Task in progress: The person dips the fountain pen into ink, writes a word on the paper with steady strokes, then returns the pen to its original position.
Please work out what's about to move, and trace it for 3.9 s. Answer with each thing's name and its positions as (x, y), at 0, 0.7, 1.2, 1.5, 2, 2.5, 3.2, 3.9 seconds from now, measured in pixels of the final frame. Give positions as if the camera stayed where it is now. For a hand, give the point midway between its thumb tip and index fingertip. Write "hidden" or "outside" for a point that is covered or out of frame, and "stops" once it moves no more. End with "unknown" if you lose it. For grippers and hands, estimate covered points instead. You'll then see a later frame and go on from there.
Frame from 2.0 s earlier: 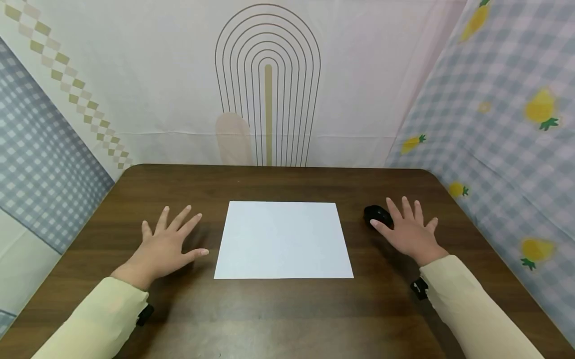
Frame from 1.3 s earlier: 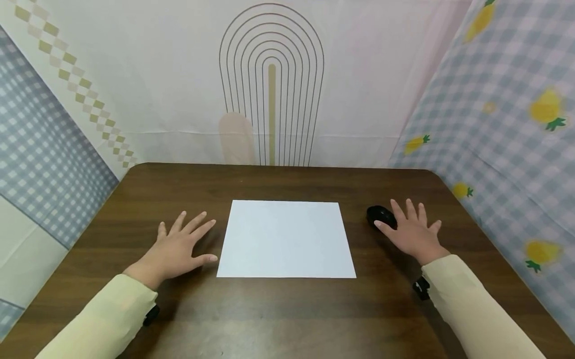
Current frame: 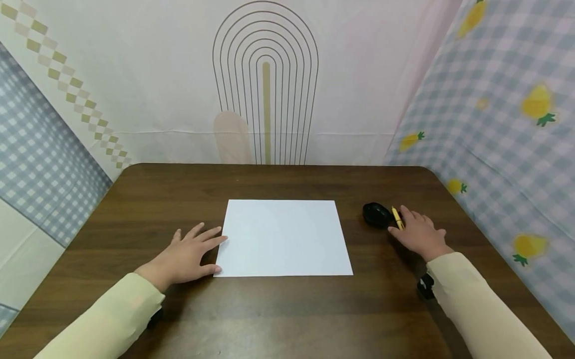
right hand: (397, 216) (399, 221) (402, 223) (402, 225) (403, 228) (405, 233) (405, 231) (403, 226)

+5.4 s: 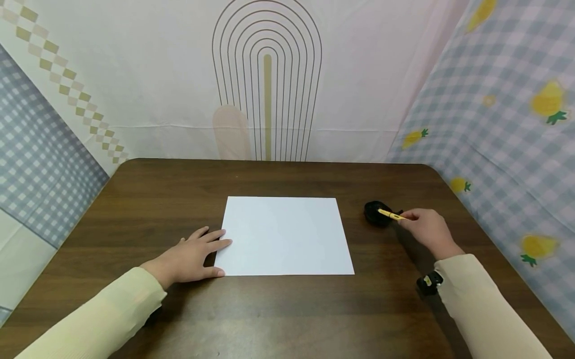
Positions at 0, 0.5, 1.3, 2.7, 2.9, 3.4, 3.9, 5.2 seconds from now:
yellow fountain pen: (396, 216) (397, 217) (400, 212) (386, 201) (383, 201) (377, 200) (368, 200) (348, 201)
right hand: (400, 220) (401, 219) (402, 214) (388, 200) (384, 200) (378, 199) (370, 199) (349, 201)

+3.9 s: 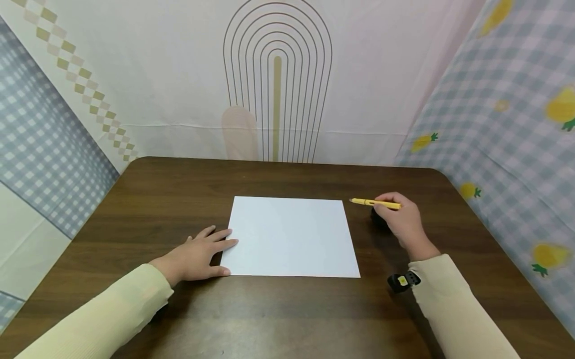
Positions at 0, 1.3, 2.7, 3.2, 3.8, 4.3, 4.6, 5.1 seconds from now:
yellow fountain pen: (376, 203) (355, 204) (326, 200) (319, 201) (311, 204) (305, 205) (302, 205) (296, 206)
right hand: (377, 203) (356, 204) (329, 199) (322, 200) (313, 202) (306, 203) (303, 203) (297, 204)

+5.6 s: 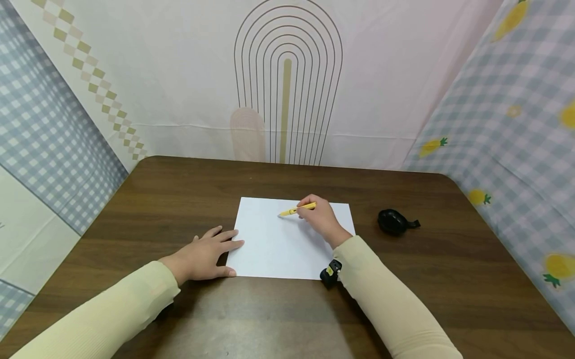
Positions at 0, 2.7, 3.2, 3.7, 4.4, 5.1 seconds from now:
yellow fountain pen: (297, 210) (308, 210) (313, 210) (319, 211) (326, 211) (332, 211)
right hand: (299, 208) (311, 208) (317, 209) (322, 209) (330, 210) (336, 210)

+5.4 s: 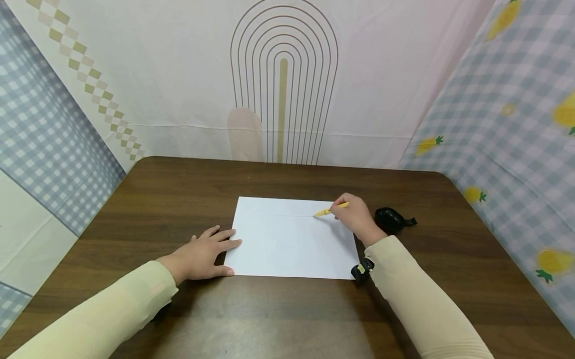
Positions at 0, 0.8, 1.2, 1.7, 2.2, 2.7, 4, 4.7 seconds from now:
yellow fountain pen: (332, 209) (333, 209) (329, 204) (321, 201) (317, 199) (313, 199) stops
right hand: (335, 209) (338, 208) (333, 202) (325, 199) (320, 198) stops

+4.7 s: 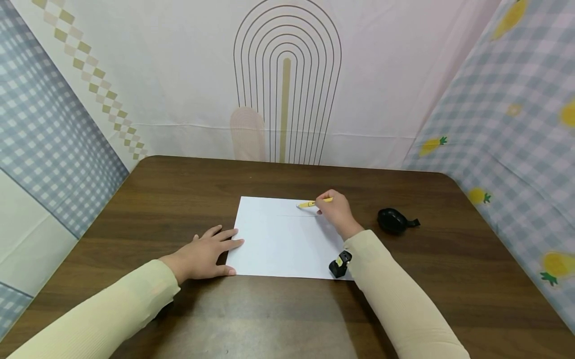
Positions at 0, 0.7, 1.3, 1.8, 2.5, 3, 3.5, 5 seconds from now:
yellow fountain pen: (315, 202) (316, 206) (315, 209) (315, 211) (316, 213) (316, 215) (315, 218) (312, 225)
right hand: (320, 202) (320, 205) (320, 207) (320, 209) (320, 211) (320, 214) (320, 216) (317, 224)

